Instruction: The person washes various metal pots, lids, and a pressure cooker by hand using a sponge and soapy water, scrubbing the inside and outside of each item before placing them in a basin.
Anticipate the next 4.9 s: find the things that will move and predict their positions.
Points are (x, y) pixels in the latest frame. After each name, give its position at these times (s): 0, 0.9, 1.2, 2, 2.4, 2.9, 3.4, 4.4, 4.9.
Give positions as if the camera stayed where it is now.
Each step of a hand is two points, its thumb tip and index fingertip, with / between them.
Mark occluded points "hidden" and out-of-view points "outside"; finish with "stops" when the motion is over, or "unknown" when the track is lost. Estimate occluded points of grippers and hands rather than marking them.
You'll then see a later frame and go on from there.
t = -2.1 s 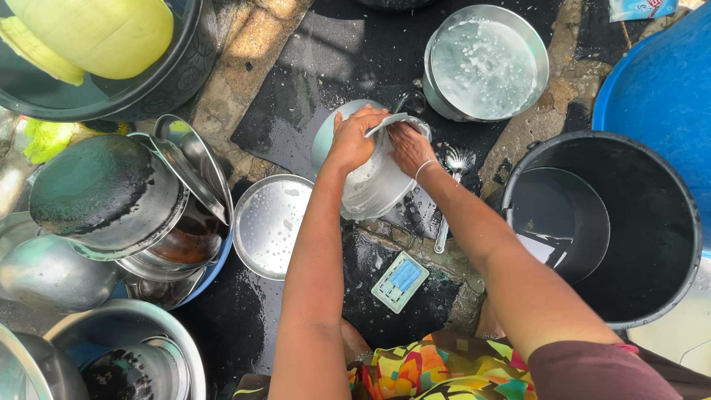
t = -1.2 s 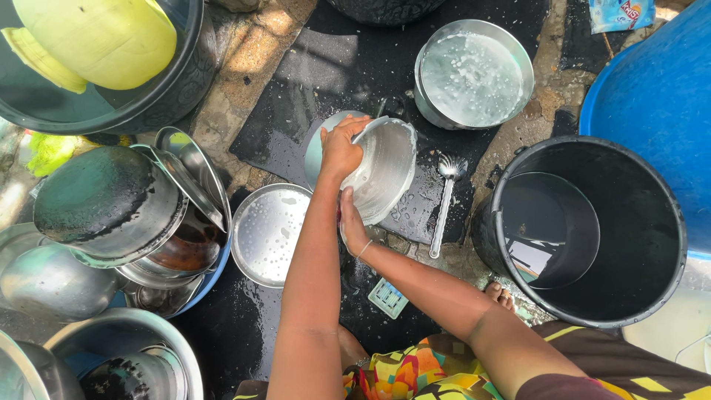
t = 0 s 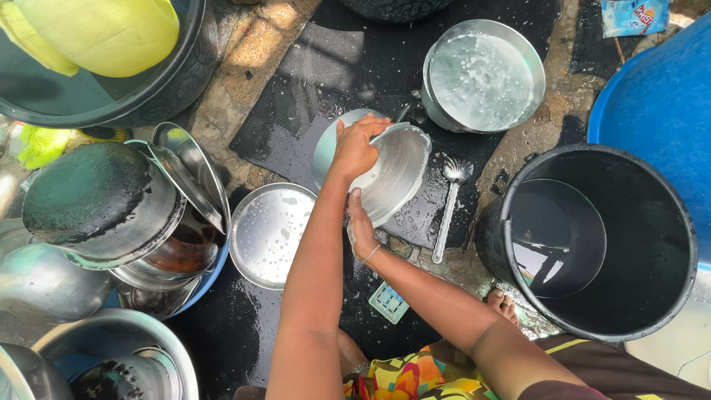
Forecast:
aluminium pressure cooker with black handle: (375, 167) (371, 171) (374, 167) (379, 172) (381, 197) (382, 210) stops
red scrubbing sponge: hidden hidden hidden hidden (353, 212) hidden hidden hidden (382, 189)
left hand: (367, 150)/(396, 130) (369, 145)/(389, 128) (366, 145)/(392, 127) (341, 153)/(272, 127) (362, 172)/(319, 108) (374, 180)/(395, 158) (372, 181)/(396, 160) (370, 184)/(392, 162) (372, 180)/(387, 159)
right hand: (352, 199)/(336, 209) (420, 182)/(388, 167) (355, 239)/(341, 202) (339, 214)/(342, 199) (338, 212)/(335, 200) (393, 230)/(402, 201) (387, 232)/(391, 198) (345, 190)/(348, 180) (368, 195)/(368, 185)

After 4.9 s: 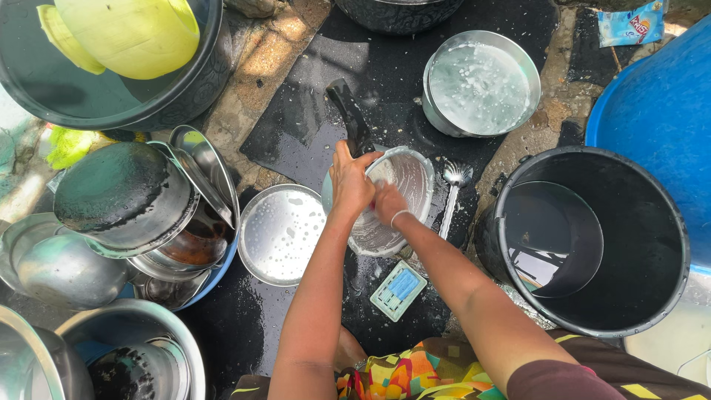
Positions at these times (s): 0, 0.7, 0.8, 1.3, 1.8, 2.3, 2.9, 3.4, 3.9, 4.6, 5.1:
aluminium pressure cooker with black handle: (381, 200) (380, 199) (383, 198) (372, 203) (380, 208) (377, 209) (379, 210) (377, 205) (376, 199) (366, 201) (364, 204)
red scrubbing sponge: (381, 187) (383, 168) hidden hidden hidden hidden hidden hidden hidden hidden hidden
left hand: (368, 176)/(383, 155) (363, 177)/(378, 153) (360, 174)/(378, 149) (377, 175)/(386, 159) (378, 178)/(397, 161) (372, 186)/(394, 165) (381, 182)/(398, 163) (373, 174)/(393, 156) (372, 183)/(380, 154) (347, 180)/(362, 155) (339, 179)/(358, 154)
right hand: (368, 193)/(367, 184) (374, 194)/(378, 182) (359, 221)/(360, 213) (398, 191)/(393, 176) (368, 277)/(355, 240) (379, 270)/(357, 243) (383, 276)/(365, 240) (373, 268)/(357, 236) (367, 255)/(362, 242) (390, 201)/(383, 167) (363, 265)/(367, 254)

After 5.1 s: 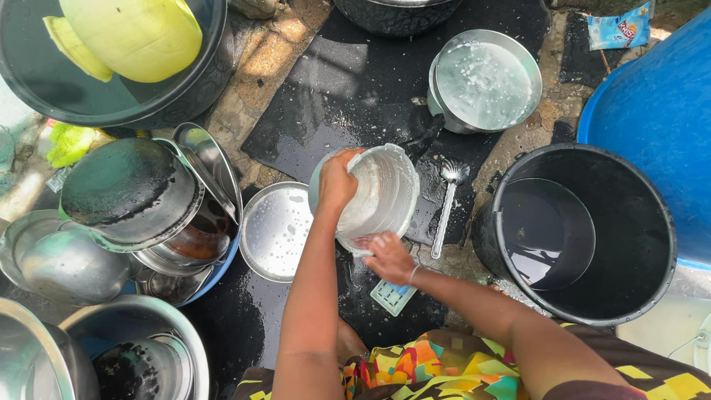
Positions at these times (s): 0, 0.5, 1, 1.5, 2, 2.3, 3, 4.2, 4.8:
aluminium pressure cooker with black handle: (368, 198) (364, 199) (358, 197) (377, 222) (399, 196) (393, 187) (379, 191) stops
red scrubbing sponge: hidden hidden hidden hidden hidden (388, 158) (375, 201) (367, 194) (367, 205)
left hand: (344, 173)/(363, 148) (336, 171)/(358, 150) (318, 180)/(325, 154) (334, 197)/(341, 179) (394, 181)/(394, 188) (375, 170)/(370, 187) (364, 154)/(357, 172) (345, 148)/(354, 177) (347, 148)/(354, 178)
right hand: (364, 259)/(368, 248) (389, 226)/(392, 200) (368, 250)/(370, 236) (383, 245)/(403, 217) (390, 129)/(403, 141) (383, 174)/(385, 152) (370, 217)/(367, 194) (367, 212)/(358, 189) (367, 225)/(361, 201)

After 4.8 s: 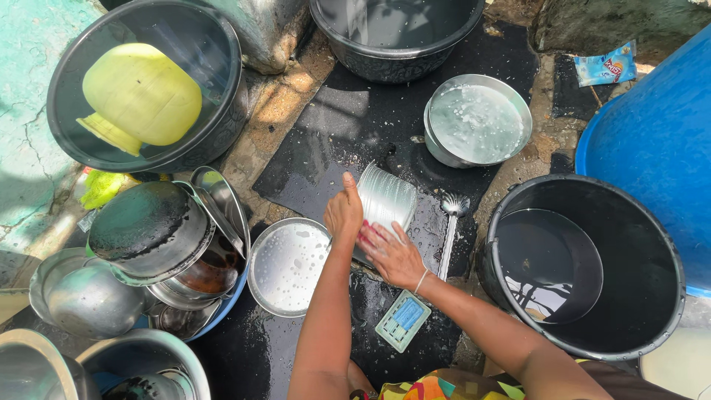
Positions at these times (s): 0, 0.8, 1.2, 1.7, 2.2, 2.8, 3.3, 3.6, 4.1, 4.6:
aluminium pressure cooker with black handle: (380, 211) (380, 213) (380, 212) (376, 213) (381, 212) (380, 211) (381, 210) (378, 217) (403, 195) (401, 202)
red scrubbing sponge: (368, 228) (394, 215) (384, 184) (390, 171) (380, 228) (366, 222) (370, 205) (386, 196) hidden hidden
left hand: (347, 175)/(356, 204) (357, 176)/(357, 200) (356, 174)/(358, 201) (358, 176)/(359, 200) (358, 174)/(358, 200) (347, 174)/(358, 208) (353, 175)/(354, 198) (360, 196)/(350, 213) (346, 205)/(346, 207) (408, 178)/(371, 141)
right hand: (369, 247)/(362, 225) (384, 237)/(382, 218) (379, 203)/(378, 183) (388, 168)/(390, 169) (374, 250)/(367, 227) (363, 242)/(356, 221) (366, 230)/(362, 209) (386, 209)/(383, 197) (439, 215)/(410, 206) (445, 191)/(423, 185)

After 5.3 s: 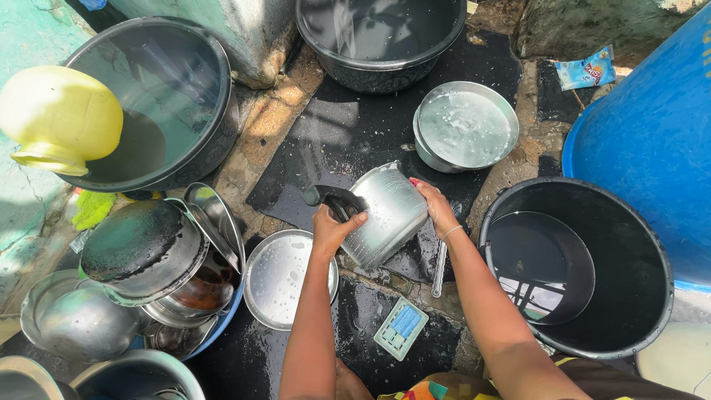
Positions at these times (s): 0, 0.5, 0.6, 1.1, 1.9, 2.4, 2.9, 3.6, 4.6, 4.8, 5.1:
aluminium pressure cooker with black handle: (383, 214) (375, 221) (378, 220) (379, 223) (380, 218) (378, 222) (366, 213) (360, 216) (364, 218) stops
red scrubbing sponge: (416, 183) (363, 184) (400, 179) (359, 192) (345, 191) (367, 177) (411, 180) (395, 223) (380, 167) (408, 218) (353, 180)
left hand: (368, 219)/(353, 208) (351, 227)/(342, 214) (350, 227)/(331, 207) (354, 231)/(336, 207) (356, 230)/(349, 209) (351, 233)/(331, 208) (344, 218)/(329, 207) (323, 205)/(317, 205) (334, 204)/(326, 201) (331, 199)/(325, 199) (336, 203)/(330, 199)
right hand: (420, 184)/(410, 181) (371, 194)/(360, 183) (396, 178)/(393, 178) (356, 212)/(350, 199) (337, 224)/(344, 198) (353, 205)/(369, 179) (414, 183)/(411, 176) (393, 234)/(398, 209) (385, 169)/(383, 163) (403, 230)/(411, 207) (356, 191)/(348, 184)

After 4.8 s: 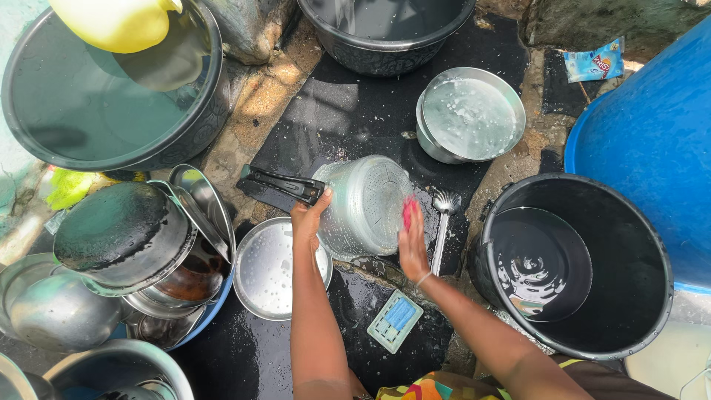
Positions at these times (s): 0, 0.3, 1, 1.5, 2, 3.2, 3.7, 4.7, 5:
red scrubbing sponge: (409, 213) (353, 172) (363, 201) (371, 212) (367, 189) (382, 159) (359, 195) (424, 213) (378, 205)
left hand: (329, 191)/(322, 190) (335, 196)/(327, 191) (337, 192)/(329, 189) (338, 192)/(329, 189) (339, 193)/(330, 191) (339, 197)/(331, 192) (335, 196)/(327, 192) (342, 193)/(334, 188) (354, 194)/(344, 187)
right hand: (403, 227)/(412, 202) (356, 184)/(348, 176) (348, 234)/(364, 193) (348, 247)/(371, 202) (347, 207)/(372, 181) (387, 161)/(385, 154) (360, 212)/(352, 195) (417, 221)/(426, 203) (372, 221)/(371, 202)

